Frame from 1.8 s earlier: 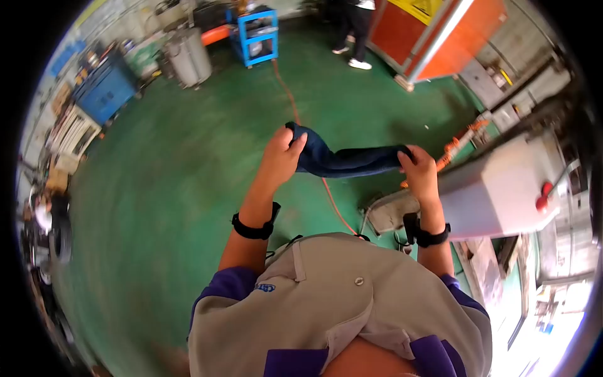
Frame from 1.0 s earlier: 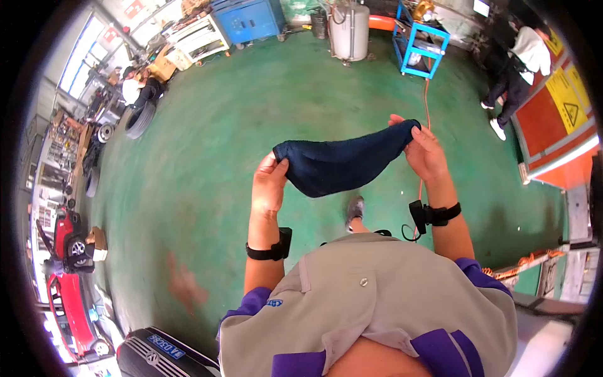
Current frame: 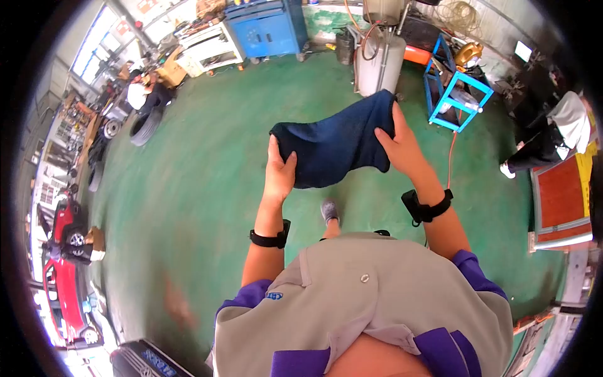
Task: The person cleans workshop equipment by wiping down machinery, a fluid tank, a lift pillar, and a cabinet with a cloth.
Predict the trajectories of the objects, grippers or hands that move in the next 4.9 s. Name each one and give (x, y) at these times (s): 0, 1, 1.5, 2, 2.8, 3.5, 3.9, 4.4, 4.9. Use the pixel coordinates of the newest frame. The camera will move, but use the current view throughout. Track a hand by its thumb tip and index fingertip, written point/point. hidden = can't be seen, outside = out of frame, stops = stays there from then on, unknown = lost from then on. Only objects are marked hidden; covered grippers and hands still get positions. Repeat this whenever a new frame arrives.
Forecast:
blue and dark gray cleaning cloth: (334, 143) (341, 30) (412, 22) (440, 15) outside outside (440, 3) (429, 7) (426, 9)
left hand: (292, 151)/(271, 132) (332, 25)/(334, 24) (405, 11)/(406, 12) (433, 14)/(432, 13) outside outside outside (433, 6)/outside (425, 11)/(414, 2)
right hand: (378, 129)/(393, 99) (357, 37)/(355, 33) (421, 22)/(418, 25) (446, 14)/(448, 12) outside (450, 2)/outside (442, 7)/(441, 1) (432, 8)/(428, 3) (429, 10)/(423, 6)

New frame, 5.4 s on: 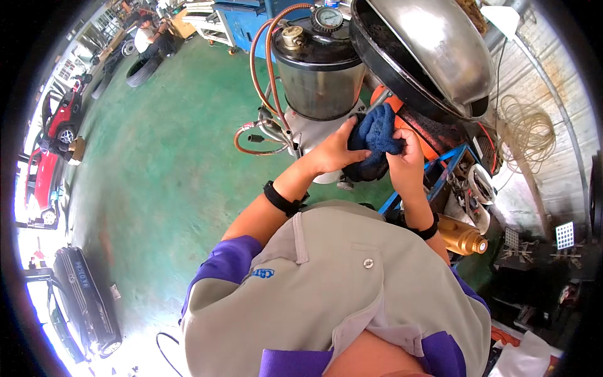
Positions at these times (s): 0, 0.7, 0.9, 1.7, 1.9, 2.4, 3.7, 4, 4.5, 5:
blue and dark gray cleaning cloth: (374, 139) (341, 136) (340, 119) (320, 105) (313, 97) (325, 117) (325, 111) (312, 96) (321, 114) (341, 114)
left hand: (368, 151)/(357, 119) (334, 130)/(330, 118) (330, 112)/(326, 100) (312, 98)/(309, 92) (302, 91)/(297, 88) (315, 118)/(310, 111) (303, 105)/(304, 105) (291, 88)/(291, 90) (310, 101)/(307, 106) (333, 115)/(334, 108)
right hand: (385, 144)/(392, 136) (348, 139)/(354, 124) (345, 122)/(350, 109) (322, 108)/(329, 90) (315, 96)/(321, 82) (327, 111)/(334, 100) (331, 103)/(342, 99) (321, 84)/(334, 89) (329, 103)/(340, 105) (354, 100)/(350, 101)

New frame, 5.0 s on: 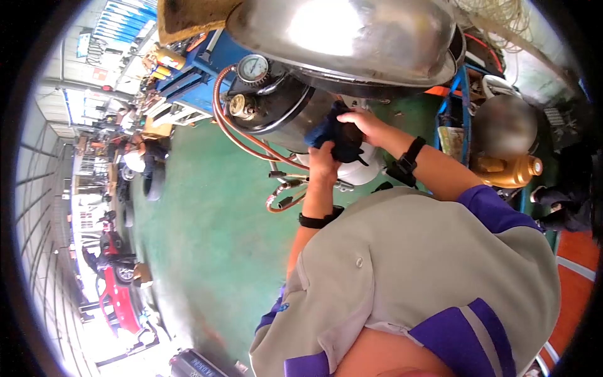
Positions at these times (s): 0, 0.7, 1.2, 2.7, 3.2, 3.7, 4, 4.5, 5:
blue and dark gray cleaning cloth: (337, 136) (325, 141) (320, 134) (317, 152) (313, 137) (333, 141) (353, 144) (376, 137) (344, 172)
left hand: (332, 142)/(329, 132) (315, 148)/(310, 139) (313, 138)/(309, 132) (310, 153)/(302, 153) (308, 141)/(297, 144) (331, 150)/(320, 144) (340, 160)/(334, 147) (361, 150)/(352, 137) (349, 192)/(330, 171)
right hand: (339, 117)/(337, 118) (330, 126)/(338, 105) (324, 117)/(330, 99) (320, 144)/(325, 129) (318, 130)/(320, 108) (340, 130)/(342, 113) (366, 123)/(364, 121) (385, 119)/(380, 122) (336, 163)/(332, 159)

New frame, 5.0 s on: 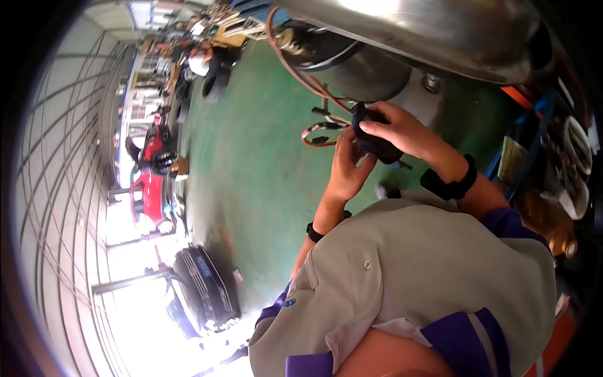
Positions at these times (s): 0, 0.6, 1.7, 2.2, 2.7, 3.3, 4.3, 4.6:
blue and dark gray cleaning cloth: (373, 135) (284, 205) (259, 237) (292, 221) (305, 221) (290, 232) (285, 220) (299, 221)
left hand: (372, 157)/(361, 129) (277, 223)/(278, 195) (229, 254)/(236, 233) (271, 241)/(268, 229) (257, 240)/(261, 233) (243, 256)/(248, 255) (254, 241)/(262, 240) (255, 237)/(263, 237)
right hand: (363, 123)/(366, 118) (278, 208)/(276, 183) (271, 229)/(266, 223) (303, 188)/(307, 188) (346, 181)/(366, 175) (339, 181)/(332, 165) (330, 204)/(329, 197) (329, 173)/(334, 165)

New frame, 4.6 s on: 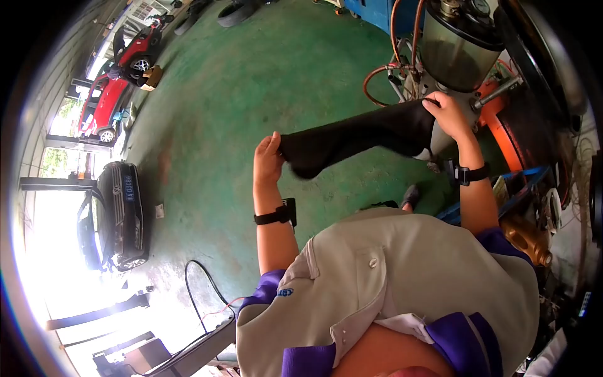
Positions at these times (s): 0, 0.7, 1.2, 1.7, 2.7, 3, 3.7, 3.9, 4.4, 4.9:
blue and dark gray cleaning cloth: (358, 134) (356, 127) (351, 138) (318, 147) (291, 158) (282, 168) (264, 160) (248, 177) (218, 250) (199, 324)
left hand: (275, 133)/(284, 138) (286, 125)/(297, 124) (346, 124)/(341, 116) (316, 138)/(306, 128) (261, 156)/(255, 152) (253, 168)/(247, 165) (241, 179)/(240, 179) (231, 196)/(231, 194) (216, 258)/(218, 250) (197, 331)/(192, 317)
right hand: (424, 103)/(425, 102) (407, 92)/(408, 97) (349, 116)/(348, 114) (345, 128)/(329, 121) (328, 150)/(318, 139) (317, 150)/(312, 141) (265, 123)/(264, 118) (249, 145)/(248, 143) (201, 238)/(195, 232) (205, 330)/(191, 318)

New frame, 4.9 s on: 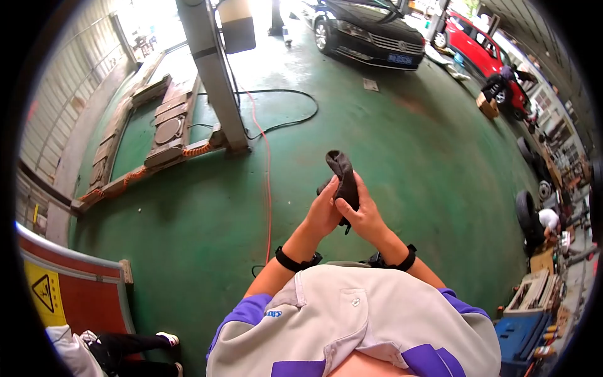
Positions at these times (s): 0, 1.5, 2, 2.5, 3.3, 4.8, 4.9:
blue and dark gray cleaning cloth: (343, 186) (280, 73) (240, 58) (222, 56) (190, 21) (188, 33) (185, 25)
left hand: (333, 177)/(350, 174) (276, 75)/(273, 68) (221, 59)/(224, 61) (208, 58)/(206, 60) (191, 21)/(184, 17) (188, 36)/(185, 27) (185, 28)/(184, 20)
right hand: (340, 199)/(351, 173) (285, 63)/(283, 62) (257, 43)/(255, 43) (234, 43)/(231, 45) (203, 29)/(197, 25) (194, 40)/(193, 34) (192, 30)/(190, 25)

